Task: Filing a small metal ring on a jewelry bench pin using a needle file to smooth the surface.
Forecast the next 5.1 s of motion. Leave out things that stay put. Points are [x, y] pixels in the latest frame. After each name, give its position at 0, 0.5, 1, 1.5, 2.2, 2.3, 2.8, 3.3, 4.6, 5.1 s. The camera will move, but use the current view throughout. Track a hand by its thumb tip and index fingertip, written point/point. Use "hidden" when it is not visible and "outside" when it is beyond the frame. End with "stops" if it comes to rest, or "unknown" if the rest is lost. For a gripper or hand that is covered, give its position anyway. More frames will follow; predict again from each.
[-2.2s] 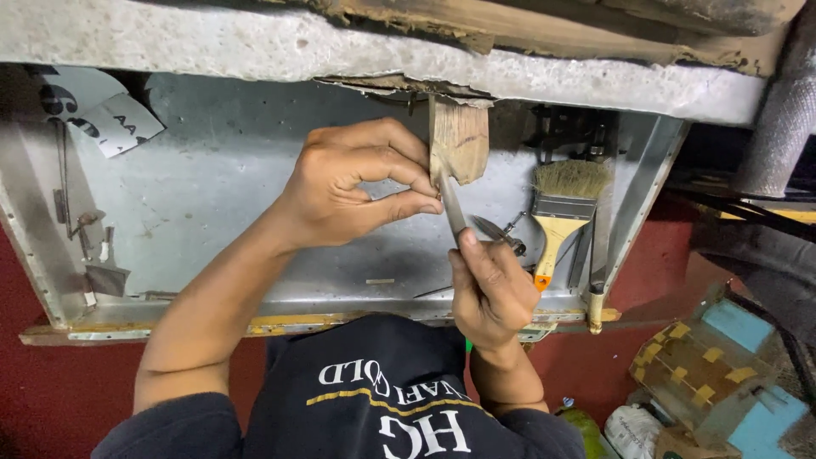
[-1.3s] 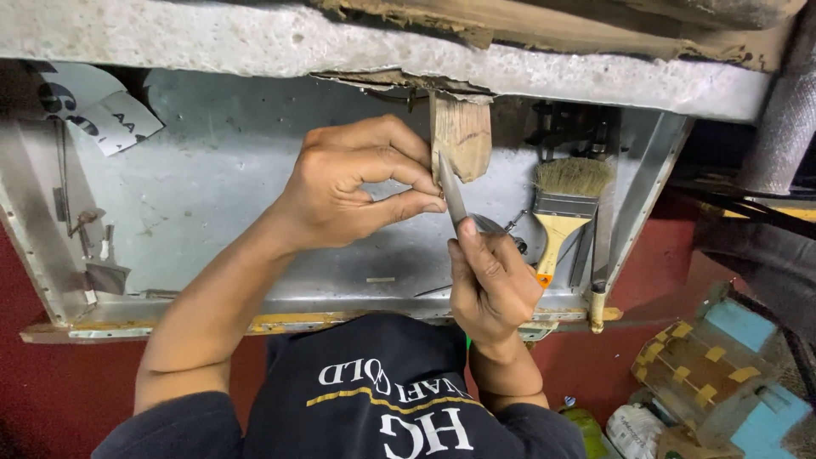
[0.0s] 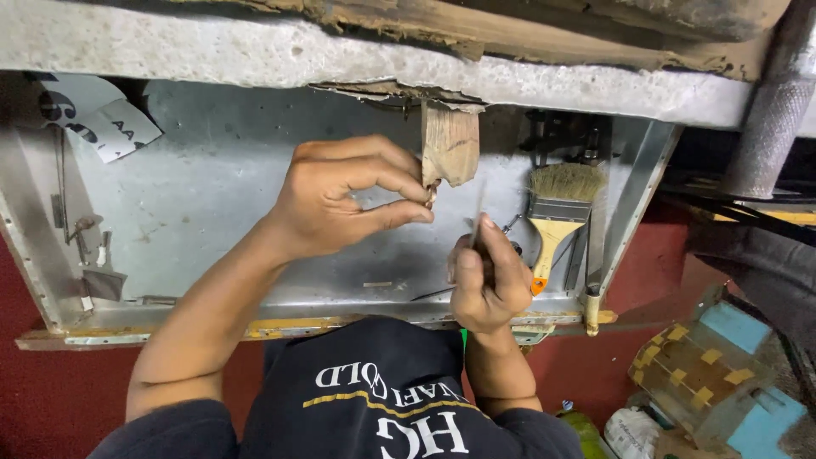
small metal ring: [431, 196] [444, 247] [443, 247] [427, 191] [439, 191] [439, 189] [438, 190] [429, 190] [423, 190] [429, 194]
pointed steel hand file: [477, 229] [544, 257] [497, 262] [463, 229] [461, 227] [459, 228] [461, 216] [440, 228] stops
left hand: [433, 211]/[428, 203] [432, 245]/[440, 244] [434, 246]/[448, 243] [430, 205]/[424, 190] [438, 202]/[431, 193] [437, 200]/[432, 191] [432, 200]/[429, 193] [424, 198]/[421, 192] [417, 200]/[420, 195] [426, 219]/[422, 195]
right hand: [469, 247]/[477, 217] [460, 256]/[467, 241] [452, 245]/[452, 242] [469, 246]/[480, 205] [455, 248]/[463, 228] [454, 248]/[462, 230] [456, 237]/[465, 210] [448, 253]/[446, 221] [433, 251]/[437, 222] [436, 247]/[444, 220]

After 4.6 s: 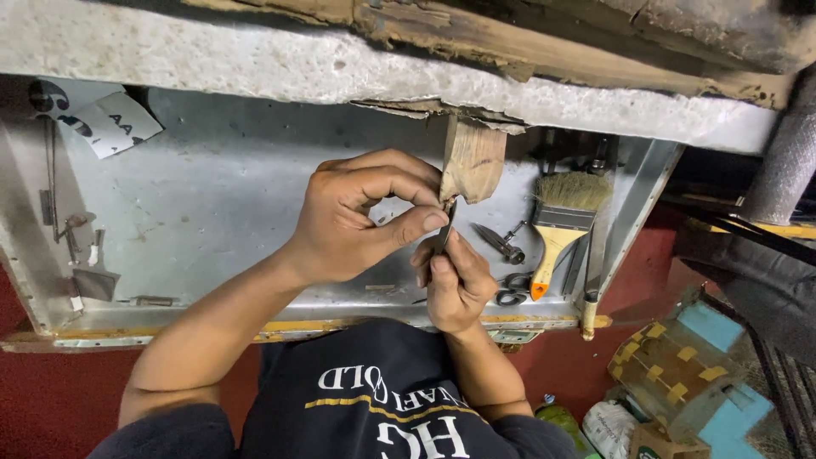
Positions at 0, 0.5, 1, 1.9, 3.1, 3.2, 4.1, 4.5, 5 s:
small metal ring: [447, 205] [450, 207] [448, 206] [449, 205] [444, 208] [444, 209] [447, 204] [448, 206] [469, 269]
pointed steel hand file: [444, 237] [448, 235] [472, 240] [452, 230] [459, 232] [459, 234] [476, 220] [489, 232] [550, 272]
left hand: [443, 216]/[442, 208] [447, 233]/[442, 207] [440, 209]/[439, 208] [439, 211]/[437, 208] [442, 218]/[438, 210] [445, 217]/[440, 211] [448, 215]/[438, 207] [453, 211]/[446, 205] [456, 283]/[465, 275]
right hand: [442, 258]/[449, 231] [445, 255]/[456, 229] [472, 260]/[483, 231] [450, 254]/[455, 230] [454, 254]/[462, 241] [453, 253]/[461, 242] [465, 237]/[473, 225] [478, 250]/[498, 228] [477, 263]/[488, 246]

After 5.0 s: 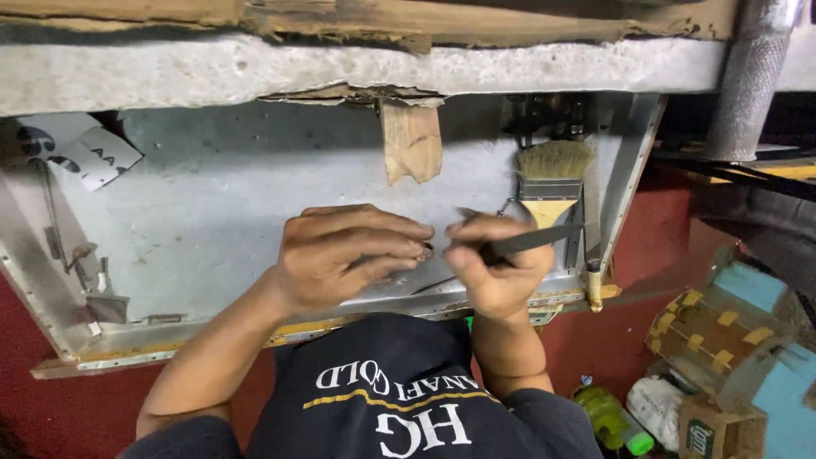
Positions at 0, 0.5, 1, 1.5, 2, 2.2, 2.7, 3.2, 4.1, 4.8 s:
small metal ring: [427, 247] [431, 255] [433, 260] [411, 197] [405, 190] stops
pointed steel hand file: [523, 242] [507, 268] [508, 269] [458, 226] [436, 219] [437, 225] [433, 221] [430, 213] [434, 215] [433, 195]
left hand: [417, 262]/[422, 254] [425, 257]/[425, 228] [421, 246]/[428, 226] [411, 218]/[405, 196] [405, 203]/[400, 191] stops
right hand: [450, 243]/[459, 225] [430, 264]/[437, 259] [430, 270]/[441, 266] [460, 237]/[468, 195] [436, 236]/[438, 225] [437, 241]/[438, 229] [438, 239]/[437, 227] [438, 232]/[433, 222] [444, 237]/[447, 222] [441, 226]/[444, 199]

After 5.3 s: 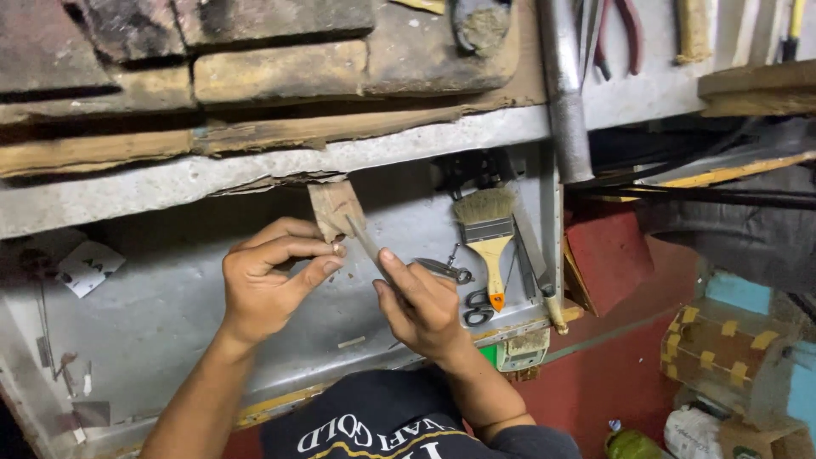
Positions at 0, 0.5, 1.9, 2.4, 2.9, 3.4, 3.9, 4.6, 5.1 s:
pointed steel hand file: [372, 251] [370, 249] [373, 256] [379, 267] [377, 271] [382, 276] [383, 276] stops
right hand: [378, 279]/[379, 248] [379, 281]/[381, 253] [378, 282]/[378, 254] [380, 287]/[378, 261] [380, 295]/[380, 273] [385, 303]/[385, 281] [385, 302]/[383, 281] [396, 301]/[399, 279] [394, 299]/[396, 277]

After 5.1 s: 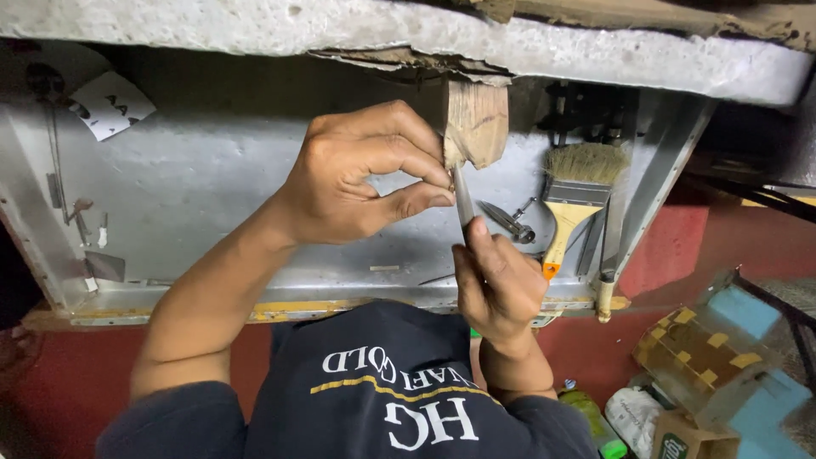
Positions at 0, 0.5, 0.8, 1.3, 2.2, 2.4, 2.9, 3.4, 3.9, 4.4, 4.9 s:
pointed steel hand file: [465, 213] [465, 204] [457, 192] [482, 195] [477, 206] [467, 214] [468, 209] [464, 192] [482, 198] [472, 183] [475, 189]
right hand: [462, 244]/[478, 222] [462, 241]/[478, 216] [466, 236]/[471, 207] [475, 235]/[483, 211] [469, 244]/[479, 224] [467, 246]/[481, 229] [466, 244]/[478, 224] [463, 231]/[475, 210] [472, 237]/[495, 217] [467, 229]/[484, 205] [470, 232]/[488, 208]

